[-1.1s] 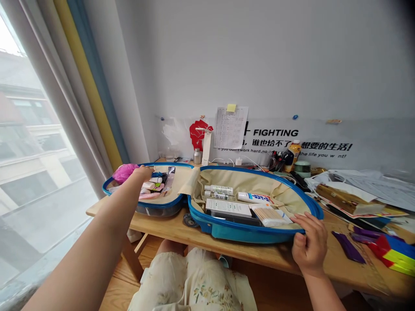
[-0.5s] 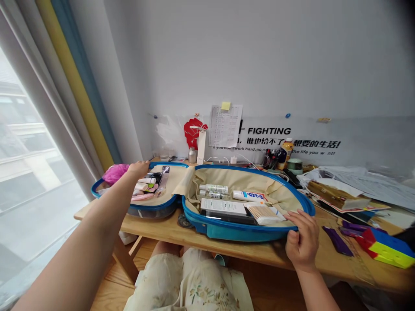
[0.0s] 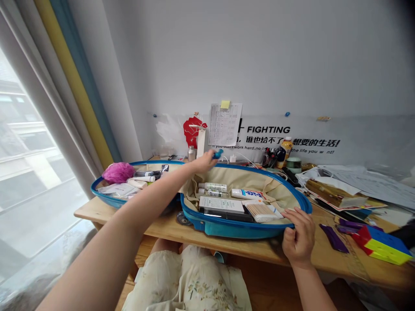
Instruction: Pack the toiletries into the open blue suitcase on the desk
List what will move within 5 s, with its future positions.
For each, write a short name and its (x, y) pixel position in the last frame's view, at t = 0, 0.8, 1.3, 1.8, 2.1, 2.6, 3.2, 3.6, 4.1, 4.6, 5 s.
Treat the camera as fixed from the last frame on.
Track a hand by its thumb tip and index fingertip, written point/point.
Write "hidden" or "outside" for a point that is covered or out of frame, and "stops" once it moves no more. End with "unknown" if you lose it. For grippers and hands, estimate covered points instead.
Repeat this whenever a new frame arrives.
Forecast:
blue tube: (219, 154) (247, 185) (247, 187) (245, 188) (241, 188) stops
white tube: hidden hidden hidden hidden hidden hidden (169, 158) (216, 173) (217, 180) stops
left hand: (216, 160)/(215, 154) (242, 188)/(239, 181) (237, 189)/(241, 181) (236, 192)/(243, 182) (217, 163)/(219, 159) (145, 180)/(148, 176) (171, 162)/(170, 156) (212, 177)/(215, 170) (212, 180)/(214, 179) (187, 158)/(190, 159) (137, 172)/(141, 172)

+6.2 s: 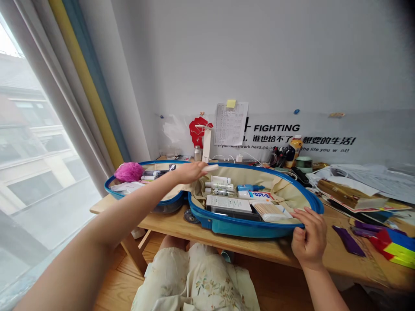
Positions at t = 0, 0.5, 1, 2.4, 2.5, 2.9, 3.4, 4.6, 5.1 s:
slim beige tube: (209, 168) (224, 191) (224, 194) stops
small white bottle: hidden hidden hidden hidden hidden (159, 156) (213, 173) (218, 187) (218, 187)
left hand: (207, 172)/(207, 166) (219, 192)/(221, 188) (218, 195)/(221, 191) (159, 176)/(159, 171) (159, 175)/(159, 170) (161, 159)/(160, 155) (215, 177)/(216, 174) (192, 160)/(198, 160) (160, 176)/(148, 174)

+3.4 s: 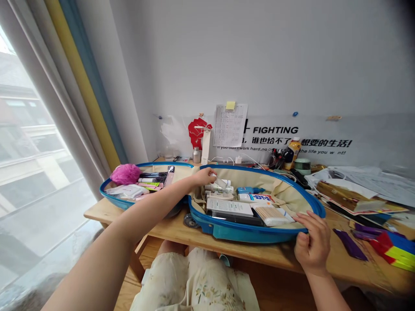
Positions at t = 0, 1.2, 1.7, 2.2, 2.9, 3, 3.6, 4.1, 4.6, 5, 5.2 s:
small white bottle: (213, 175) (218, 190) (218, 190) (218, 190) hidden hidden hidden hidden hidden hidden hidden
small clear bottle: hidden hidden hidden (152, 173) (227, 184) (226, 185) (221, 187) (221, 187) (221, 187) (221, 187) hidden
small lime-green tube: (150, 184) (150, 184) (150, 184) (150, 184) (150, 184) (150, 184) (150, 184) (150, 184) (154, 184) (207, 165) (230, 192)
left hand: (215, 179)/(216, 176) (192, 162)/(197, 162) (158, 178)/(146, 176) (160, 172)/(150, 166) (230, 180)/(218, 181) unknown

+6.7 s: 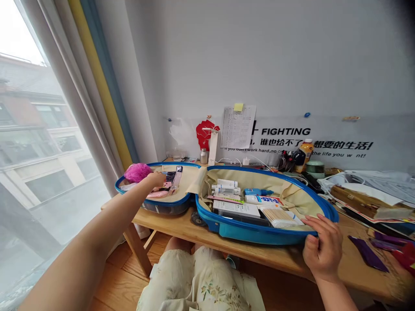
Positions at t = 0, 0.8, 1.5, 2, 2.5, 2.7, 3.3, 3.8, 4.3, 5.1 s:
green and pink flat package: (163, 186) (178, 166) (237, 203) (235, 206) (235, 205) (227, 204) stops
left hand: (160, 186)/(165, 183) (182, 170)/(183, 167) (232, 205)/(235, 202) (230, 208)/(235, 202) (229, 206)/(233, 202) (230, 190)/(232, 185) (160, 184)/(164, 181) (160, 187)/(165, 182) (161, 186)/(160, 182) (162, 176)/(160, 178)

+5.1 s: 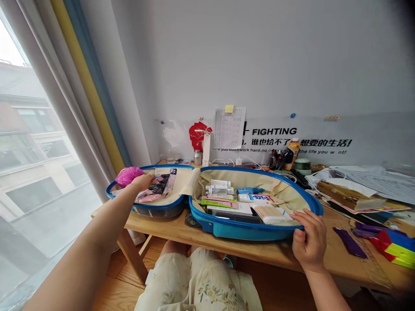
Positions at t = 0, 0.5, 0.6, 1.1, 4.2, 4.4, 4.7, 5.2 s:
green and pink flat package: (150, 183) (203, 167) (220, 187) (227, 200) (228, 201) (218, 201) stops
left hand: (155, 179)/(154, 181) (202, 172)/(202, 169) (218, 191)/(219, 184) (221, 202)/(225, 198) (233, 194)/(236, 194) unknown

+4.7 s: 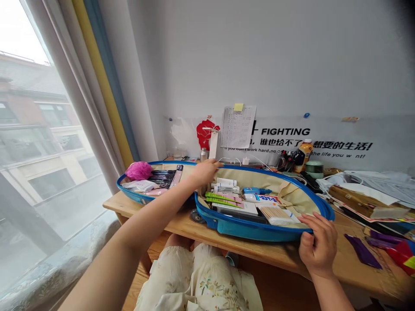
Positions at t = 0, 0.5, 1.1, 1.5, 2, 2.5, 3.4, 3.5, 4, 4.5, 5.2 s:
pink oval hairbrush: (159, 192) (154, 193) (157, 184) (230, 170) (242, 206) (236, 210) stops
magenta bath pouf: (139, 171) (139, 171) (139, 171) (139, 171) (139, 171) (139, 171) (142, 170) (142, 170) (193, 148) (279, 186) (275, 190)
left hand: (216, 169)/(221, 166) (170, 195)/(161, 191) (162, 175)/(159, 174) (223, 167)/(222, 166) (219, 201)/(227, 205) (213, 196)/(220, 198) (145, 173)/(140, 165) (144, 173)/(139, 168) (187, 149)/(186, 147) (271, 187)/(269, 184) (201, 171)/(201, 164)

